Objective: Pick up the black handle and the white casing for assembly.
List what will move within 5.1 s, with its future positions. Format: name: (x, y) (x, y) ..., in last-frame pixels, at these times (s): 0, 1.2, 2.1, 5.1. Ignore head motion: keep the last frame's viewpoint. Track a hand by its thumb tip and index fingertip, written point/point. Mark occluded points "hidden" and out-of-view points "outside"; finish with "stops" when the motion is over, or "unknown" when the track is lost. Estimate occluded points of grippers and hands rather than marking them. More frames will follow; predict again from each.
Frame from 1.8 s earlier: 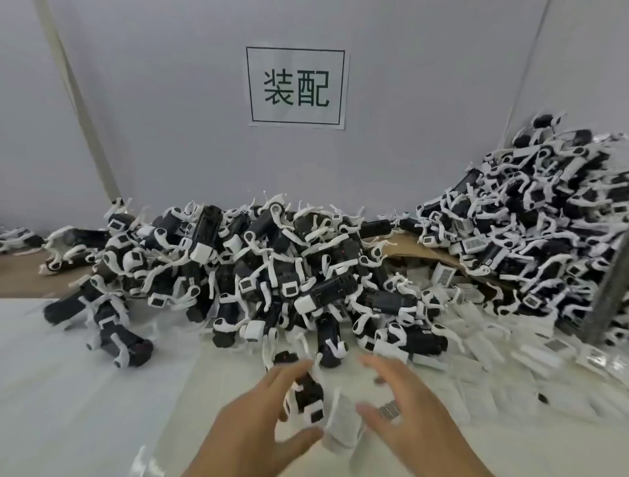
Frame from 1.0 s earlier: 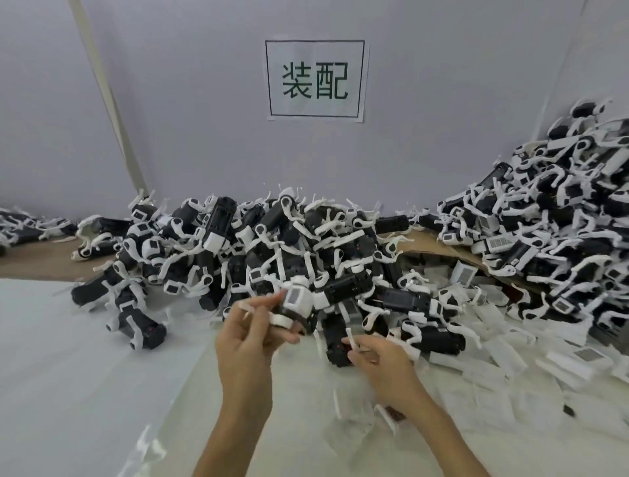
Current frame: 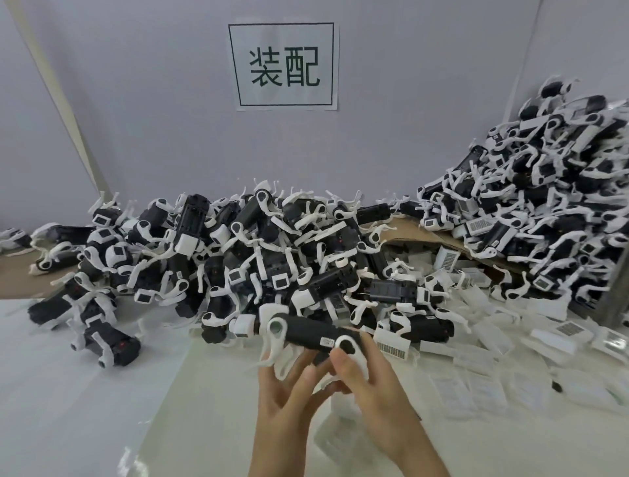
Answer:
black handle with white legs: (313, 334) (296, 350) (315, 353) (314, 396)
white casing with black grid: (391, 344) (361, 333) (353, 335) (324, 415)
left hand: (324, 367)/(292, 325) (314, 375)/(273, 338) (327, 386)/(290, 338) (305, 392)/(301, 393)
right hand: (336, 351)/(324, 335) (370, 344)/(363, 311) (364, 356)/(352, 328) (295, 375)/(289, 320)

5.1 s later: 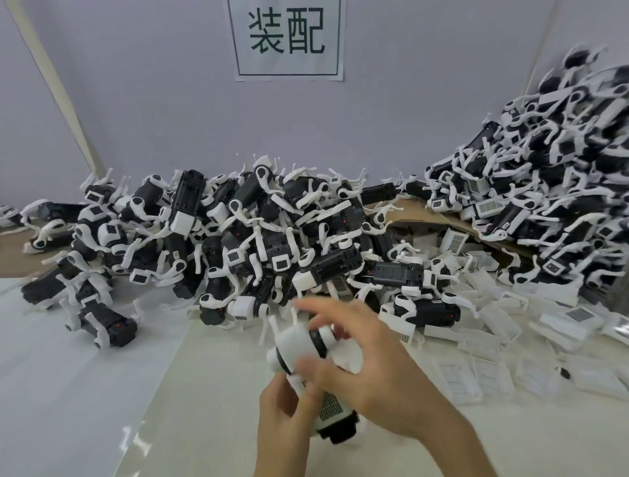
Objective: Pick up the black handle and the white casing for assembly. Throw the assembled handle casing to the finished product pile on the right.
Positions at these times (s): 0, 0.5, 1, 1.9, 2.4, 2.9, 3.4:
black handle with white legs: (314, 384) (475, 196) (588, 63) hidden hidden hidden hidden
black handle with white legs: (395, 274) (395, 274) (395, 274) (395, 274) (398, 276) (423, 263) (325, 279)

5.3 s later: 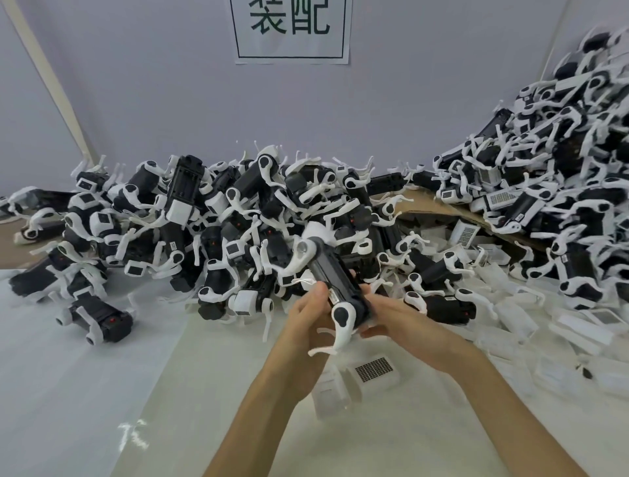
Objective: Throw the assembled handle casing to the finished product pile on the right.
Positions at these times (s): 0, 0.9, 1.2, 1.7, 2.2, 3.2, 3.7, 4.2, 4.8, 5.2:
black handle with white legs: (334, 278) (325, 280) (309, 275) (355, 286) (356, 285) (359, 283) (355, 280) (351, 288) (354, 305) (490, 82)
white casing with black grid: (374, 373) (370, 372) (372, 319) (376, 280) (368, 286) (370, 285) (361, 290) (356, 296) (354, 306) (498, 81)
left hand: (331, 285)/(360, 293) (316, 275)/(347, 285) (302, 269)/(330, 278) (361, 300)/(371, 287) (359, 300)/(370, 284) (358, 293)/(375, 280) (346, 288)/(366, 280) (364, 305)/(359, 284) (327, 275)/(359, 294) (307, 278)/(346, 308)
right hand: (354, 299)/(331, 301) (372, 397)/(346, 364) (378, 313)/(350, 299) (378, 278)/(385, 286) (375, 272)/(360, 278) (380, 268)/(350, 270) (363, 286)/(351, 266) (358, 290)/(349, 275) (371, 268)/(349, 255) (526, 82)/(487, 99)

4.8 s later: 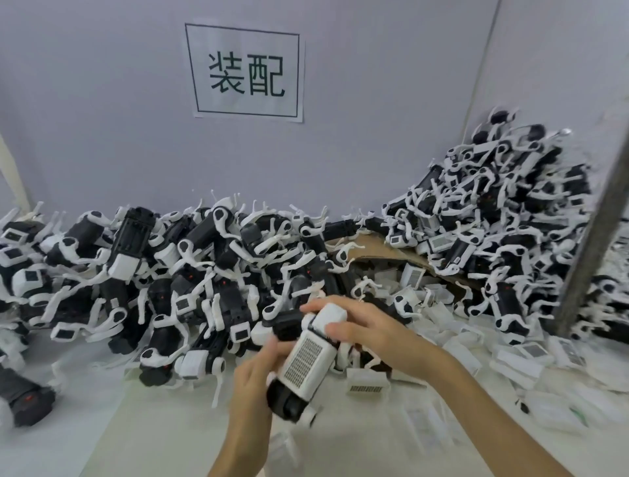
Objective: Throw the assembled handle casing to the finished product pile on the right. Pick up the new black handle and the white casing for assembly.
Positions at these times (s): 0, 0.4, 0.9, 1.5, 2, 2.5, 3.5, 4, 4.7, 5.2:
black handle with white legs: (306, 364) (412, 159) (579, 109) hidden hidden hidden hidden hidden hidden hidden
white casing with black grid: (307, 364) (420, 156) hidden hidden hidden hidden hidden hidden hidden hidden
black handle with white legs: hidden (288, 376) (288, 376) (286, 365) (300, 366) (311, 359) (244, 329) (265, 336) (302, 348) (299, 348)
white casing with black grid: (368, 384) (368, 384) (368, 384) (368, 384) hidden hidden (311, 392) (339, 345) (326, 336) (313, 335)
left hand: (278, 335)/(312, 350) (260, 335)/(300, 365) (284, 350)/(298, 357) (300, 379)/(305, 374) (273, 343)/(279, 350) (288, 345)/(298, 362) (235, 338)/(265, 313) (259, 336)/(282, 319) (305, 355)/(295, 335) (304, 353)/(292, 333)
right hand: (322, 324)/(300, 311) (439, 161)/(413, 170) (369, 281)/(367, 256) (333, 346)/(333, 332) (333, 371)/(312, 335) (312, 361)/(314, 317) (298, 374)/(282, 365) (337, 346)/(338, 342) (323, 358)/(305, 321) (319, 343)/(306, 312)

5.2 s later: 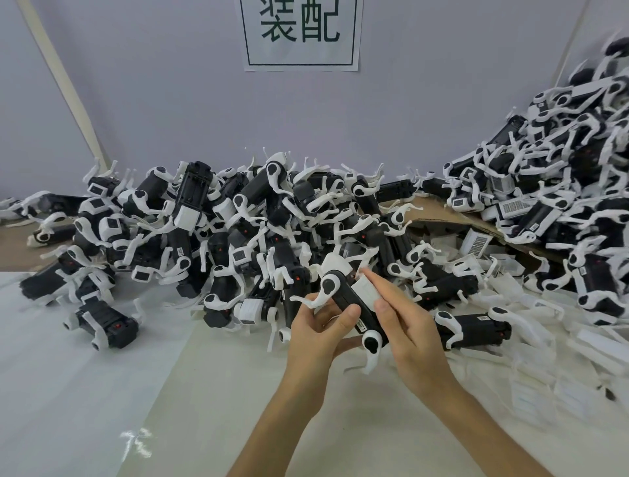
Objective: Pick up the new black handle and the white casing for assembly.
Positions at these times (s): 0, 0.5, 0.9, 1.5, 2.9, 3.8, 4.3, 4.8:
black handle with white legs: (354, 303) (354, 301) (354, 301) (351, 303) (344, 309) (354, 298) (347, 298) (343, 310)
white casing with black grid: (368, 293) (362, 294) (363, 298) (360, 300) (349, 313) (365, 304) (357, 306) (350, 320)
left hand: (360, 307)/(346, 289) (359, 306)/(346, 289) (355, 305)/(344, 289) (353, 305)/(343, 289) (356, 313)/(357, 295) (348, 303)/(358, 291) (360, 313)/(350, 287) (357, 308)/(358, 295)
right hand: (375, 299)/(363, 268) (365, 302)/(361, 277) (376, 300)/(359, 276) (373, 302)/(356, 277) (346, 323)/(357, 278) (353, 319)/(351, 289) (348, 313)/(344, 284) (354, 323)/(348, 294)

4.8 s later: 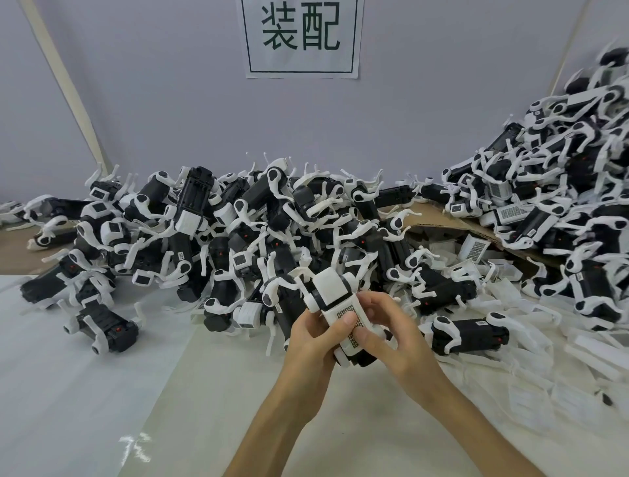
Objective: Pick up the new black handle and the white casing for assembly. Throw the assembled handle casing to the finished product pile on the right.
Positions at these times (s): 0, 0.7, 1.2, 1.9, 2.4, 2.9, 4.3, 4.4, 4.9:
black handle with white legs: (342, 315) (343, 319) (373, 349) outside outside hidden hidden hidden hidden
white casing with black grid: (349, 325) (349, 328) (374, 354) outside hidden hidden hidden hidden hidden
black handle with white legs: (289, 310) (289, 310) (289, 310) (289, 310) (289, 310) (308, 308) (350, 329) (348, 328) (356, 334)
left hand: (356, 312)/(357, 300) (350, 309)/(356, 299) (385, 321)/(389, 334) (334, 305)/(357, 337) (329, 318)/(328, 306) (346, 344)/(347, 350) (327, 322)/(317, 329) (325, 320)/(315, 323) (338, 324)/(331, 313)
right hand: (353, 327)/(347, 298) (362, 315)/(345, 302) (369, 310)/(356, 297) (580, 57)/(563, 72) (438, 285)/(431, 286) (437, 293)/(432, 295) (419, 302)/(411, 294) (407, 326)/(403, 326) (414, 384)/(415, 387)

